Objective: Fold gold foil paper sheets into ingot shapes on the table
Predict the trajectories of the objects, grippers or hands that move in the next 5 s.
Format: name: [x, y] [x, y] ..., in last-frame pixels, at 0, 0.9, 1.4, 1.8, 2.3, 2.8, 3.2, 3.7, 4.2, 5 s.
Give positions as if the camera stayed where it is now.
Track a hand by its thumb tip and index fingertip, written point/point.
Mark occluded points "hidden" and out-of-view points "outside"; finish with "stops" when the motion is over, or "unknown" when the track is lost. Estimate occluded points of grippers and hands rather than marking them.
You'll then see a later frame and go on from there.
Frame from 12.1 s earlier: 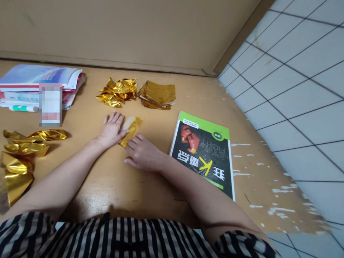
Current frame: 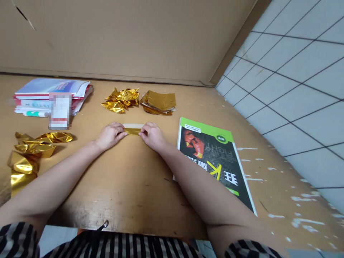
left hand: [127, 133]/[125, 134] [124, 130]/[125, 131] [127, 133]/[131, 134] [136, 141]/[137, 134] [129, 134]/[128, 136] [123, 131]/[123, 132] [140, 143]/[144, 136] [142, 147]/[147, 134] [142, 148]/[144, 131] [133, 145]/[129, 126]
right hand: [139, 132]/[138, 134] [150, 130]/[146, 131] [144, 134]/[138, 134] [137, 137]/[133, 133] [144, 131]/[141, 132] [150, 130]/[144, 130] [151, 130]/[145, 130] [126, 142]/[125, 130] [130, 135]/[132, 125] [134, 135]/[139, 124]

